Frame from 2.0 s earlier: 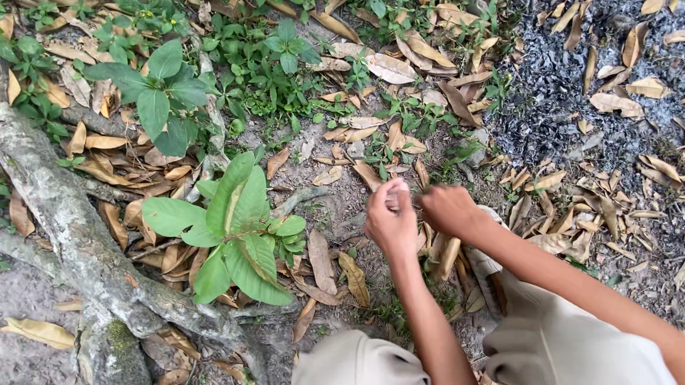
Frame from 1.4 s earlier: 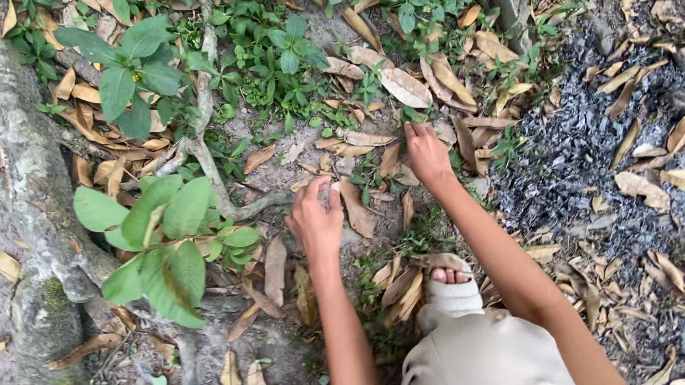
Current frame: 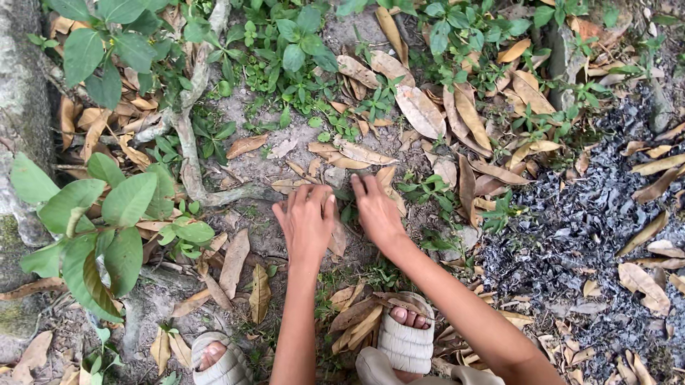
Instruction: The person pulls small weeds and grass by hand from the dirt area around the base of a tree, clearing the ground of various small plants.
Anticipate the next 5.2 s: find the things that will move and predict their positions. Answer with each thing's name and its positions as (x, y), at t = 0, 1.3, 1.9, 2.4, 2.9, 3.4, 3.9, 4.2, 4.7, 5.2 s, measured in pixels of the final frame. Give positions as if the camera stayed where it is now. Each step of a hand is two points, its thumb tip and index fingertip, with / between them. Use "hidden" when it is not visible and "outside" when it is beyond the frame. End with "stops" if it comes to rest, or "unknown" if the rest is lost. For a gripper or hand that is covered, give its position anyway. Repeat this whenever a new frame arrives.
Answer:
small green weed clump: (268, 109) (268, 109) (268, 109) (268, 109) (268, 109) (268, 109) (293, 109) (274, 130) hidden hidden
small leafy weed sprig: hidden hidden hidden hidden hidden hidden (260, 71) (260, 71) (260, 71) (274, 68)
left hand: (331, 200)/(329, 193) (308, 173)/(303, 157) (303, 173)/(299, 158) (298, 175)/(293, 164) (292, 174)/(286, 163) (300, 179)/(294, 166) (295, 184)/(291, 173) (298, 181)/(292, 168) (300, 184)/(294, 170) (295, 178)/(288, 163)
right hand: (369, 205)/(356, 178) (327, 72)/(321, 61) (322, 144)/(325, 141) (275, 139)/(251, 114) (252, 100)/(253, 96) (289, 129)/(260, 99) (305, 97)/(300, 90) (285, 128)/(290, 126) (313, 149)/(309, 128) (296, 79)/(299, 80)

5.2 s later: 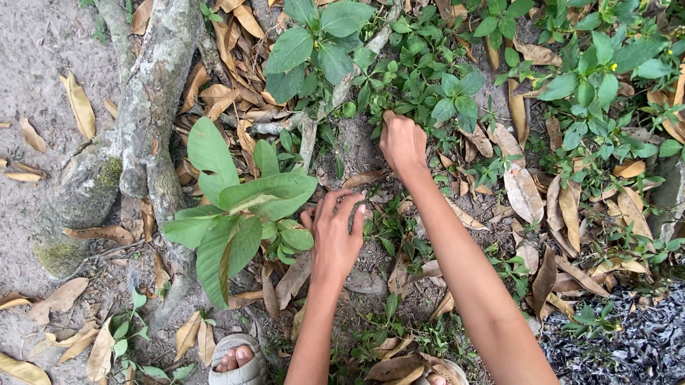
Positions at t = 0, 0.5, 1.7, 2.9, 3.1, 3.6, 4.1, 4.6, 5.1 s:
small leafy weed sprig: (380, 110) (362, 141) hidden hidden hidden hidden hidden hidden hidden
left hand: (359, 213)/(359, 198) (361, 206)/(361, 191) (371, 212)/(371, 198) (403, 218)/(403, 204) (406, 220)/(407, 206) (412, 244)/(417, 231) (410, 249)/(415, 235) (415, 248)/(420, 233) (407, 251)/(414, 235)
right hand: (389, 124)/(390, 126) (367, 186)/(368, 177) (403, 150)/(397, 105) (404, 265)/(399, 259) (408, 294)/(407, 272) (455, 204)/(470, 182) (463, 221)/(461, 221) (415, 276)/(430, 253) (454, 217)/(458, 211)

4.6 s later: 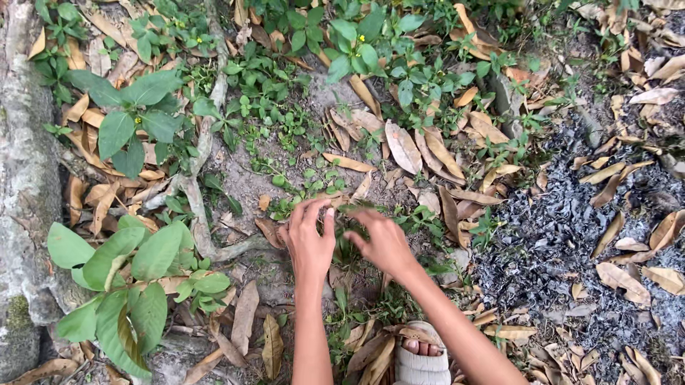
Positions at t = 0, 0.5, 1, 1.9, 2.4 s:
left hand: (330, 214)/(326, 200) (323, 220)/(320, 205) (337, 211)/(337, 198) (467, 219)/(468, 195) (504, 359)/(511, 333)
right hand: (347, 236)/(348, 212) (367, 172)/(367, 166) (346, 243)/(343, 237) (476, 297)/(460, 276) outside/(460, 372)

